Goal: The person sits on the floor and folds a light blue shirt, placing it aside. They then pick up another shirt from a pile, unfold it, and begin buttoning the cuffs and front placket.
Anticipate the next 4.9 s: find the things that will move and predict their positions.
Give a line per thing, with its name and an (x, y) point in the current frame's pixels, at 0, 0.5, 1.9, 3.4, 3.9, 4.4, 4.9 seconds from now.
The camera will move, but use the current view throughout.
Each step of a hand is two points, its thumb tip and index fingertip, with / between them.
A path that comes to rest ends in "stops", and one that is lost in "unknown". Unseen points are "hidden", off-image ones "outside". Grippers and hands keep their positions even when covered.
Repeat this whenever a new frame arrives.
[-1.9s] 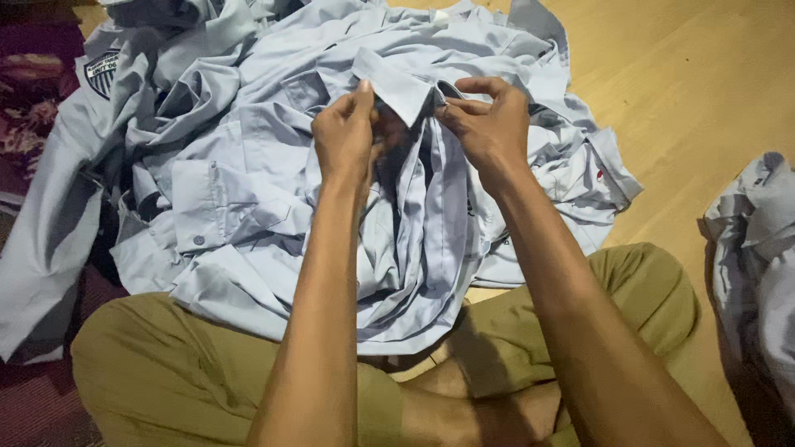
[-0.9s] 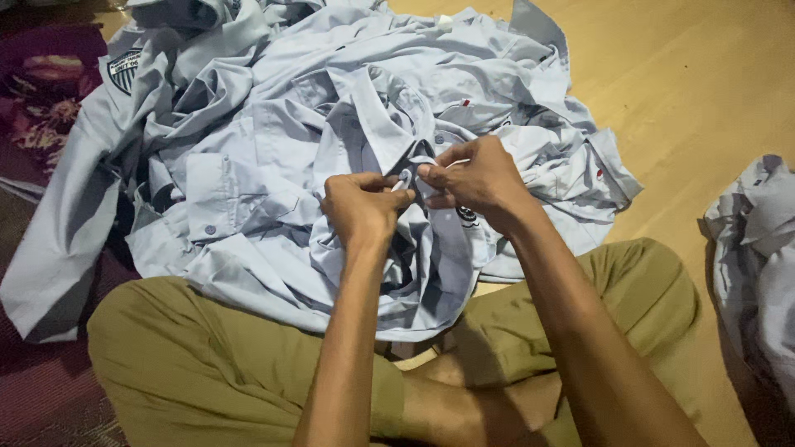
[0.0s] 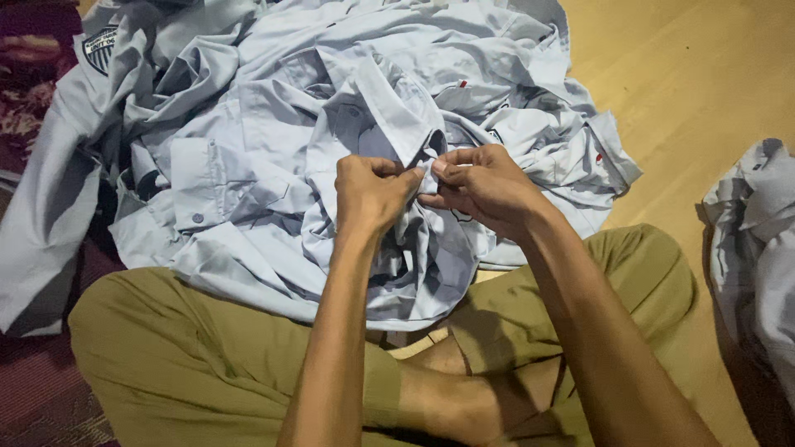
light blue collared shirt with black pocket emblem: (391, 205) (391, 202) (394, 195) (339, 186) (361, 197) (362, 197) (367, 209)
left hand: (416, 175)/(407, 176) (399, 181)/(401, 180) (421, 152)/(429, 154) (192, 91)/(187, 69) (348, 134)/(314, 125) (325, 133)/(324, 139) (295, 110)/(292, 113)
right hand: (430, 164)/(427, 172) (427, 186)/(425, 178) (417, 77)/(425, 102) (402, 128)/(418, 101) (334, 261)/(344, 237) (321, 305)/(361, 285) (457, 227)/(468, 235)

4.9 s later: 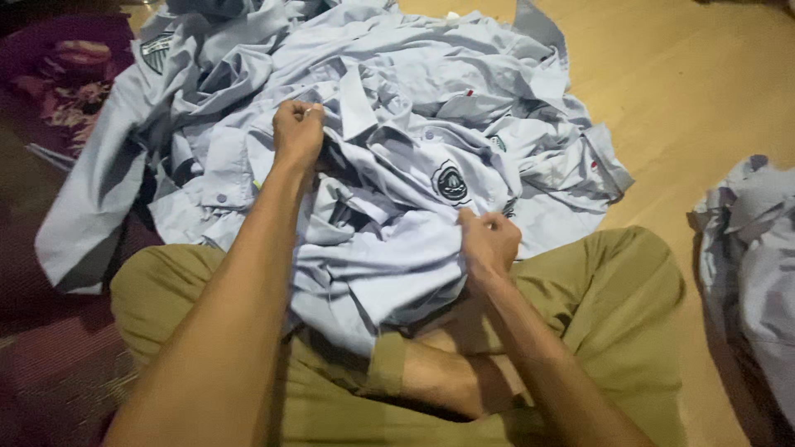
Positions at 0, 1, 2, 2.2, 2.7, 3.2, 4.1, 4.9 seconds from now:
left hand: (319, 109)/(316, 112) (362, 163)/(339, 141) (377, 185)/(351, 159) (377, 154)/(320, 103) (391, 103)/(380, 90) (396, 101)/(365, 62) (389, 181)/(379, 165) (390, 175)/(389, 171)
right hand: (459, 216)/(470, 225) (408, 195)/(424, 183) (377, 182)/(394, 175) (396, 159)/(418, 168) (398, 142)/(413, 139) (420, 142)/(435, 162) (402, 161)/(400, 164) (414, 160)/(412, 168)

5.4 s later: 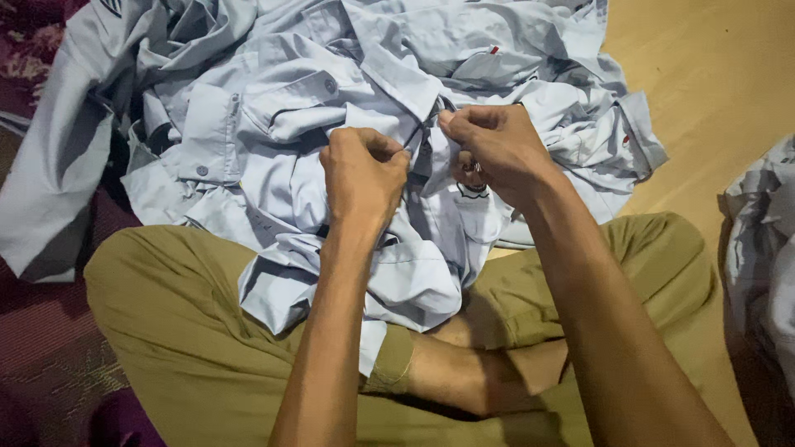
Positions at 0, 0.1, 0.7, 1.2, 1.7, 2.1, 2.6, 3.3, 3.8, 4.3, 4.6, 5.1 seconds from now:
left hand: (404, 159)/(402, 155) (409, 154)/(410, 152) (414, 147)/(416, 148) (420, 150)/(424, 154) (414, 146)/(420, 150) (417, 149)/(422, 154) (418, 152)/(420, 157) (423, 150)/(423, 155) (418, 143)/(418, 145) (418, 145)/(420, 148) (423, 151)/(424, 150) (438, 144)/(427, 154)
right hand: (442, 122)/(440, 133) (441, 119)/(439, 124) (432, 156)/(441, 133) (435, 153)/(435, 163) (412, 154)/(445, 163) (439, 157)/(441, 158) (445, 151)/(441, 155) (441, 150)/(440, 159) (447, 152)/(441, 154) (455, 156)/(441, 158) (437, 161)/(437, 157) (430, 156)/(439, 149)

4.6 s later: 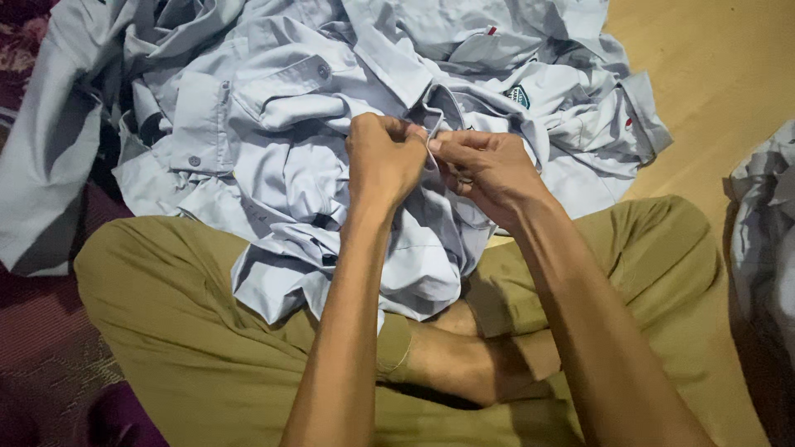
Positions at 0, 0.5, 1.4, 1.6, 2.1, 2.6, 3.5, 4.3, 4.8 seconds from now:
left hand: (417, 135)/(419, 135) (432, 127)/(421, 138) (408, 127)/(410, 133) (411, 128)/(412, 135) (412, 133)/(413, 142) (405, 126)/(410, 140) (416, 128)/(418, 125) (408, 112)/(404, 118) (397, 185)/(394, 172)
right hand: (432, 145)/(432, 142) (424, 140)/(434, 133) (425, 134)/(428, 136) (425, 134)/(432, 137) (430, 140)/(428, 145) (425, 138)/(432, 137) (433, 121)/(440, 125) (450, 130)/(447, 133) (457, 148)/(455, 144)

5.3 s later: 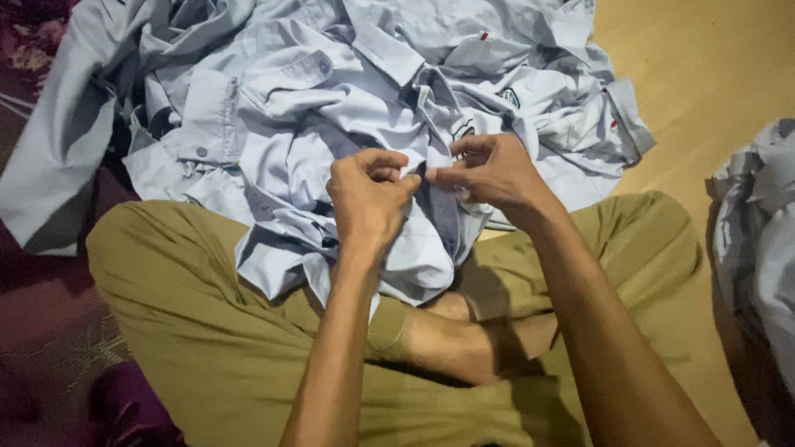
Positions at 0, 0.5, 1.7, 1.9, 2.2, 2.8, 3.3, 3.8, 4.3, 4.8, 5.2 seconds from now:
left hand: (412, 183)/(406, 164) (433, 178)/(413, 175) (427, 195)/(422, 181) (418, 191)/(420, 185) (425, 171)/(422, 171) (427, 171)/(426, 175) (432, 179)/(428, 176) (431, 179)/(427, 175) (424, 174)/(425, 175) stops
right hand: (428, 179)/(441, 163) (440, 185)/(443, 183) (432, 173)/(447, 175) (423, 174)/(440, 176) (448, 177)/(445, 173) (452, 183)/(454, 187) (439, 173)/(442, 181) (436, 172)/(436, 177) (444, 170)/(436, 174) (453, 187)/(444, 176) (441, 175)/(442, 175)

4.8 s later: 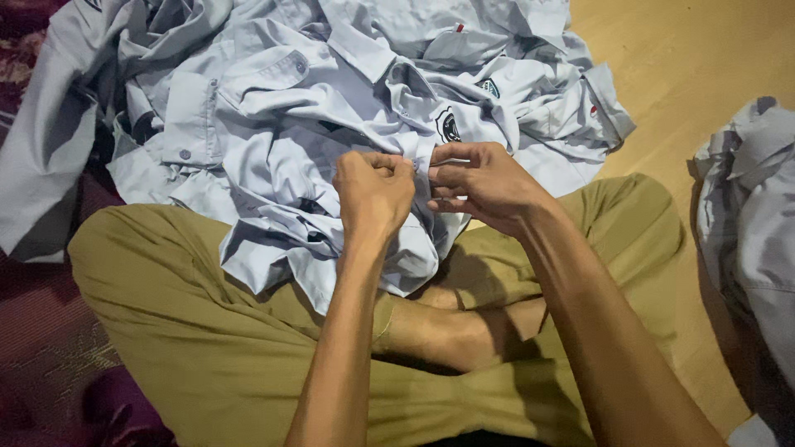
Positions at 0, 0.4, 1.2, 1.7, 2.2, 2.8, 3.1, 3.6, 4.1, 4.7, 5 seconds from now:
right hand: (432, 176)/(423, 166) (420, 165)/(422, 165) (421, 170)/(423, 165) (417, 164)/(424, 163) (419, 166)/(425, 168) (414, 162)/(422, 166) (408, 171)/(415, 166) (408, 169)/(413, 166) (414, 159)/(420, 159) (412, 161)/(423, 154) (428, 159)/(436, 160)

